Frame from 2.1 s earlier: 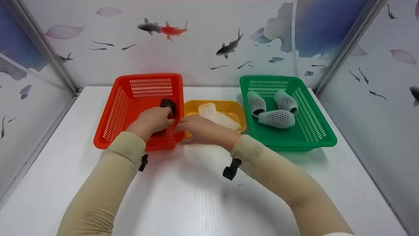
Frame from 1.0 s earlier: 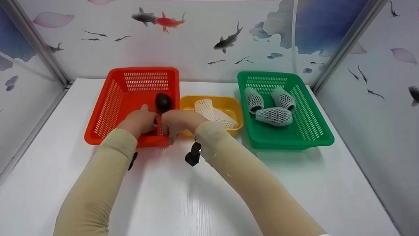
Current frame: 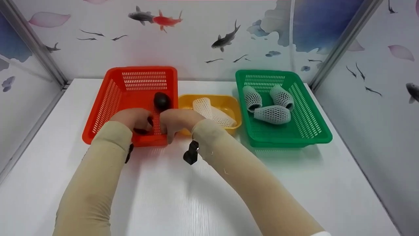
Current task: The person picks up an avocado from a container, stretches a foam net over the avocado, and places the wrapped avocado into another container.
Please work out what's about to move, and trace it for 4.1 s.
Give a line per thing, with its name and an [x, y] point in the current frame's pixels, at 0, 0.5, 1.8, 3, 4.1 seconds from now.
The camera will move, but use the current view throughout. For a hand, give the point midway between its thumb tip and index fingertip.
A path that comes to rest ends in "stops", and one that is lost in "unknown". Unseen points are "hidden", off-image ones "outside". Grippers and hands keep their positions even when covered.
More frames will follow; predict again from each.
dark avocado: [144, 125] [145, 122] [187, 123] [209, 142] [207, 147]
left hand: [155, 130] [159, 124] [194, 125] [210, 142] [210, 145]
right hand: [171, 141] [170, 141] [201, 125] [217, 145] [215, 147]

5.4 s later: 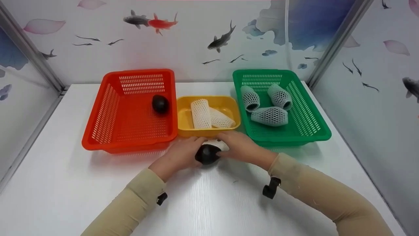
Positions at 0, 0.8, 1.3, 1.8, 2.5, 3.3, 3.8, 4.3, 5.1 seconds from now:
white foam net sleeve: [201, 114] [201, 114] [200, 112] [204, 110] [211, 122] [220, 138] [228, 146] [228, 149] [241, 155]
left hand: [209, 152] [205, 135] [204, 133] [202, 126] [205, 121] [216, 134] [227, 143] [222, 148] [212, 154]
right hand: [218, 147] [212, 129] [208, 128] [214, 119] [226, 118] [224, 139] [229, 147] [236, 154] [245, 157]

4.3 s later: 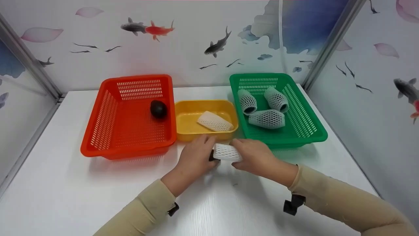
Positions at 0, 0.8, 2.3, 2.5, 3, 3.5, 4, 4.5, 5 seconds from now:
dark avocado: [212, 155] [210, 157] [209, 150] [209, 151] [214, 151] [215, 151] [215, 151] [214, 148] [219, 146]
white foam net sleeve: [227, 153] [240, 158] [234, 149] [232, 149] [228, 150] [226, 150] [224, 150] [225, 147] [228, 145]
left hand: [221, 151] [211, 158] [212, 151] [214, 152] [220, 152] [220, 152] [222, 150] [218, 147] [214, 146]
right hand: [235, 157] [244, 160] [241, 150] [237, 150] [232, 151] [226, 151] [221, 151] [223, 147] [226, 145]

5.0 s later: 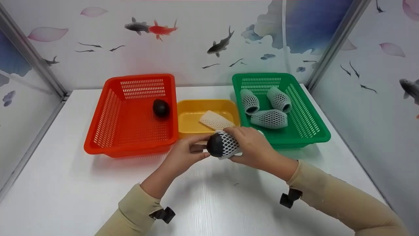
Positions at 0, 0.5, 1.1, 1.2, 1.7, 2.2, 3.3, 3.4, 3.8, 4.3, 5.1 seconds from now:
dark avocado: [220, 145] [220, 145] [223, 145] [223, 145] [224, 143] [225, 140] [213, 123] [214, 123] [223, 124] [243, 118] [284, 115]
white foam net sleeve: [229, 144] [228, 144] [225, 145] [226, 145] [227, 142] [229, 137] [212, 117] [212, 117] [221, 117] [243, 112] [280, 109]
left hand: [215, 145] [214, 145] [217, 145] [218, 145] [213, 137] [218, 134] [213, 125] [212, 124] [212, 120] [236, 121] [269, 142]
right hand: [228, 145] [224, 145] [220, 145] [220, 146] [223, 144] [223, 142] [225, 124] [226, 124] [233, 118] [245, 116] [283, 104]

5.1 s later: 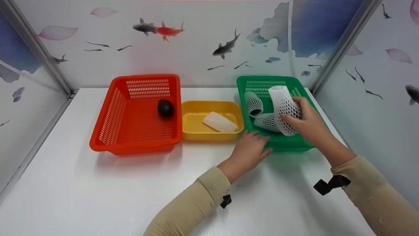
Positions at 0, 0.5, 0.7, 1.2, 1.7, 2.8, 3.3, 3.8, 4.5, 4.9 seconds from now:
dark avocado: [288, 118] [300, 121] [303, 124] [305, 132] [300, 134] stops
white foam net sleeve: [285, 111] [298, 116] [302, 119] [303, 127] [298, 132] [299, 132] stops
left hand: [273, 144] [275, 146] [275, 146] [275, 147] [276, 146] [275, 146] [268, 142] [242, 128] [200, 110] [186, 102]
right hand: [287, 106] [299, 112] [302, 115] [302, 127] [297, 131] [299, 134] [290, 127] [265, 121] [217, 124] [189, 136]

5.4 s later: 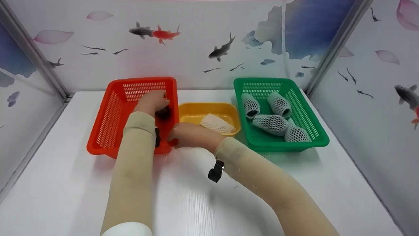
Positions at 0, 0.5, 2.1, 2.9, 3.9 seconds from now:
dark avocado: [164, 112] [163, 110] [159, 106] [165, 95] [186, 107]
left hand: [172, 105] [170, 106] [167, 110] [172, 100] [189, 111]
right hand: [176, 147] [175, 147] [174, 142] [185, 118] [199, 107]

